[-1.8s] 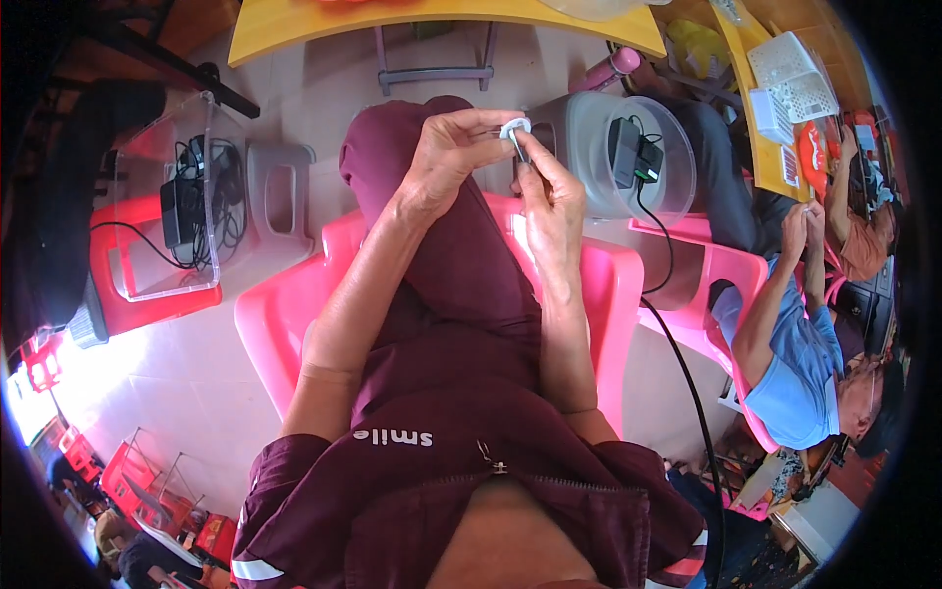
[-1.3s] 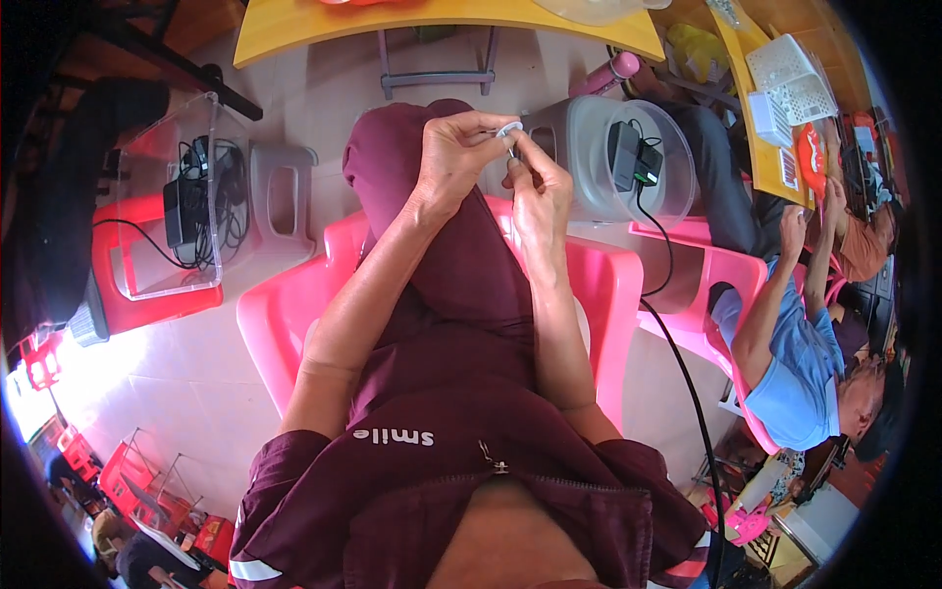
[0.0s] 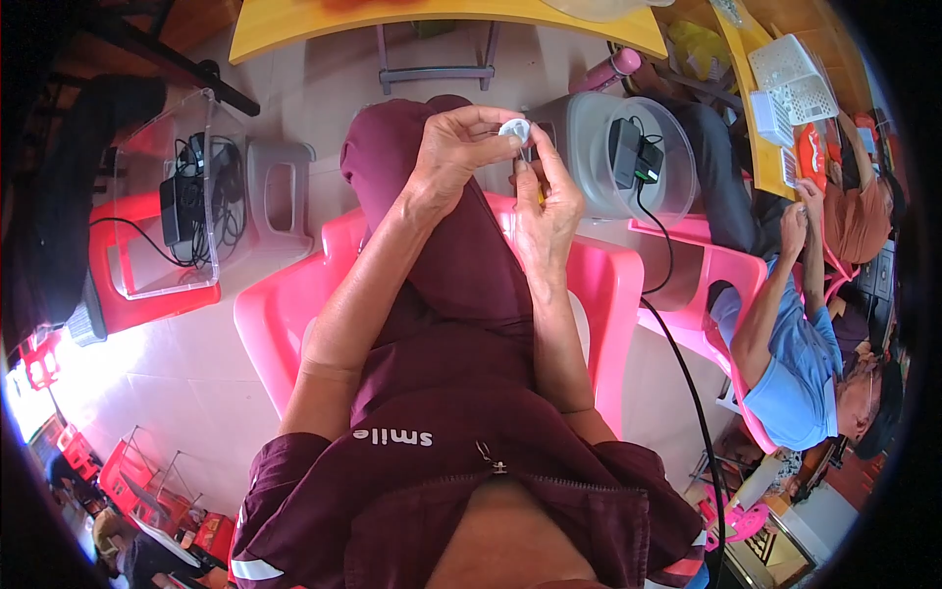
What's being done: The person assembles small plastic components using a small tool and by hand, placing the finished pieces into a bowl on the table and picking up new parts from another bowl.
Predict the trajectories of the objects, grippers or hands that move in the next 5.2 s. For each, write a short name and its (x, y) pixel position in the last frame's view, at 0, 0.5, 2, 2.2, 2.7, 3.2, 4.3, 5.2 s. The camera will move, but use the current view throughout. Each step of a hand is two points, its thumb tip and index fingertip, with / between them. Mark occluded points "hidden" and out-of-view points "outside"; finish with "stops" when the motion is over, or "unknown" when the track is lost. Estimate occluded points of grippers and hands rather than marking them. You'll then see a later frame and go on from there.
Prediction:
small yellow-handled metal tool: (531, 166) (528, 164) (529, 164) (529, 164) (529, 166) (526, 157) (531, 148) (561, 151)
left hand: (519, 139)/(520, 118) (517, 138)/(520, 123) (518, 144)/(522, 126) (518, 141)/(522, 125) (519, 140)/(524, 127) (517, 132)/(524, 122) (515, 126)/(526, 118) (499, 106)/(521, 112)
right hand: (520, 168)/(532, 129) (520, 168)/(528, 130) (524, 166)/(529, 134) (524, 169)/(528, 136) (524, 168)/(528, 136) (527, 156)/(527, 134) (532, 147)/(533, 129) (559, 154)/(561, 134)

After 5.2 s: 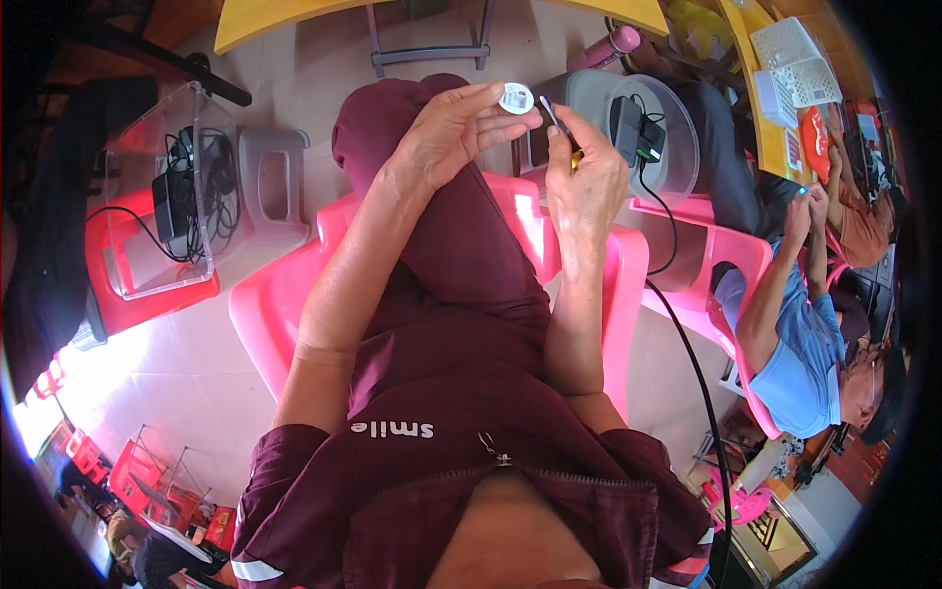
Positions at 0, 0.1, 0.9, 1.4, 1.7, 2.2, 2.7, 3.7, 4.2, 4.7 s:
small yellow-handled metal tool: (561, 128) (559, 128) (532, 122) (525, 118) (532, 120) stops
right hand: (558, 131)/(560, 111) (555, 131)/(558, 110) (535, 129)/(535, 107) (530, 131)/(531, 101) (537, 133)/(535, 101) (534, 129)/(533, 102) (543, 135)/(542, 109) stops

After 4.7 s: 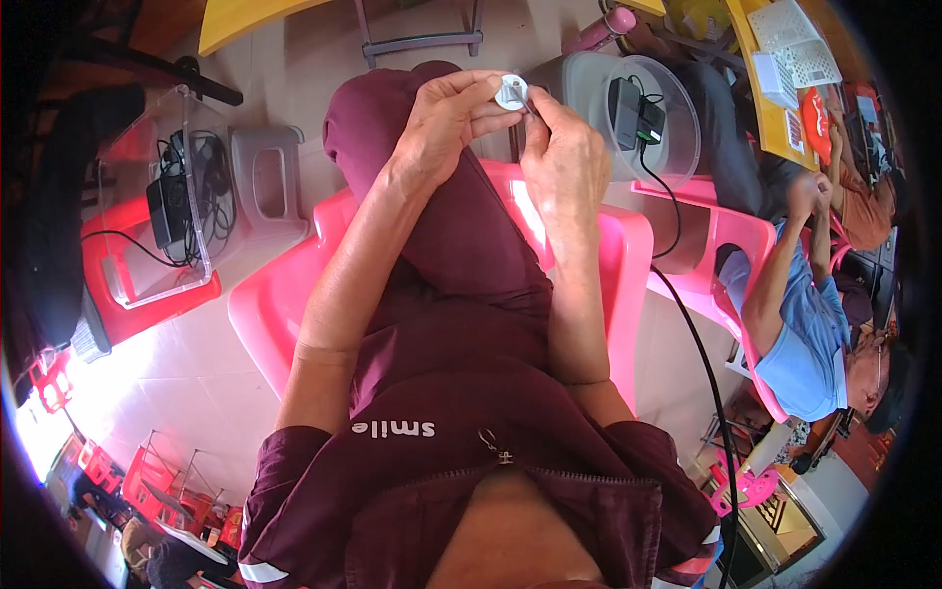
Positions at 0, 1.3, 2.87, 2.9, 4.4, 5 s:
round white plastic component: (511, 93) (509, 86) outside outside hidden hidden
small yellow-handled metal tool: (531, 110) (562, 112) (462, 150) (459, 149) (472, 136) (462, 140)
left hand: (492, 78)/(511, 78) (481, 61)/(512, 80) outside outside unknown
right hand: (534, 115)/(536, 92) (555, 120)/(554, 99) (468, 157)/(467, 134) stops

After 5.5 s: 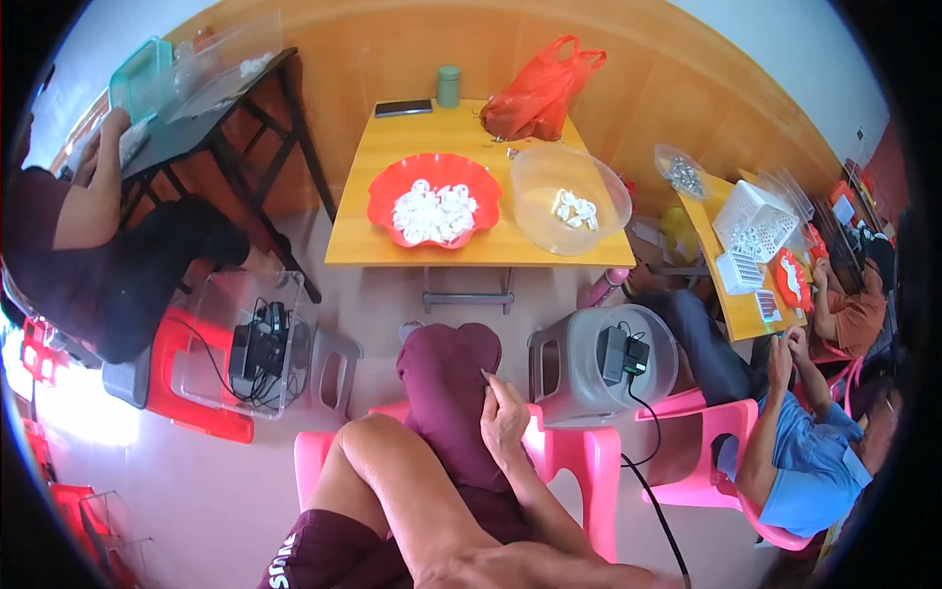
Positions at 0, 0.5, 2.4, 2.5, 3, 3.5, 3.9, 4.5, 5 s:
round white plastic component: hidden hidden hidden hidden hidden (481, 216) (529, 340) (529, 348) (525, 364)
small yellow-handled metal tool: (489, 381) (493, 377) (494, 380) (494, 381) (490, 378) (496, 379) (543, 374) (547, 369) (547, 356)
right hand: (490, 389)/(490, 375) (496, 384)/(494, 369) (494, 388)/(492, 370) (492, 388)/(491, 371) (492, 387)/(492, 371) (498, 386)/(496, 372) (537, 355)/(537, 346) (537, 350)/(538, 344) (532, 363)/(534, 354)

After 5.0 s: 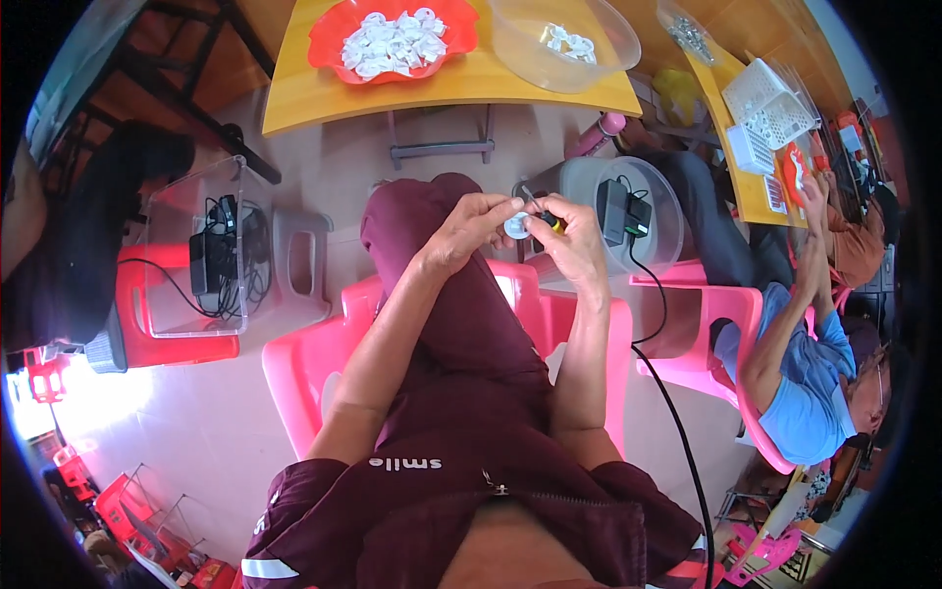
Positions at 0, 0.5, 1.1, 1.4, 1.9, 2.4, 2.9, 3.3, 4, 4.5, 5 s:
round white plastic component: (517, 224) (513, 201) (514, 202) (514, 202) (513, 202) stops
small yellow-handled metal tool: (543, 214) (547, 217) (536, 234) (536, 235) (534, 234) (533, 234) (530, 232) (537, 237) (517, 225) (528, 238) (522, 232)
left hand: (516, 203)/(527, 214) (498, 192)/(519, 187) (498, 196)/(518, 183) (499, 199)/(516, 183) (496, 197)/(516, 183) (498, 196)/(515, 184) (500, 195)/(516, 185) (499, 196)/(517, 184) (504, 200)/(517, 188) (500, 197)/(515, 183) (505, 203)/(512, 186)
right hand: (525, 222)/(526, 211) (544, 224)/(544, 198) (527, 228)/(527, 199) (527, 226)/(526, 197) (525, 224)/(524, 199) (525, 223)/(523, 199) (522, 224)/(517, 200) (526, 228)/(523, 201) (522, 232)/(516, 205) (521, 230)/(518, 204) (516, 227)/(515, 198)

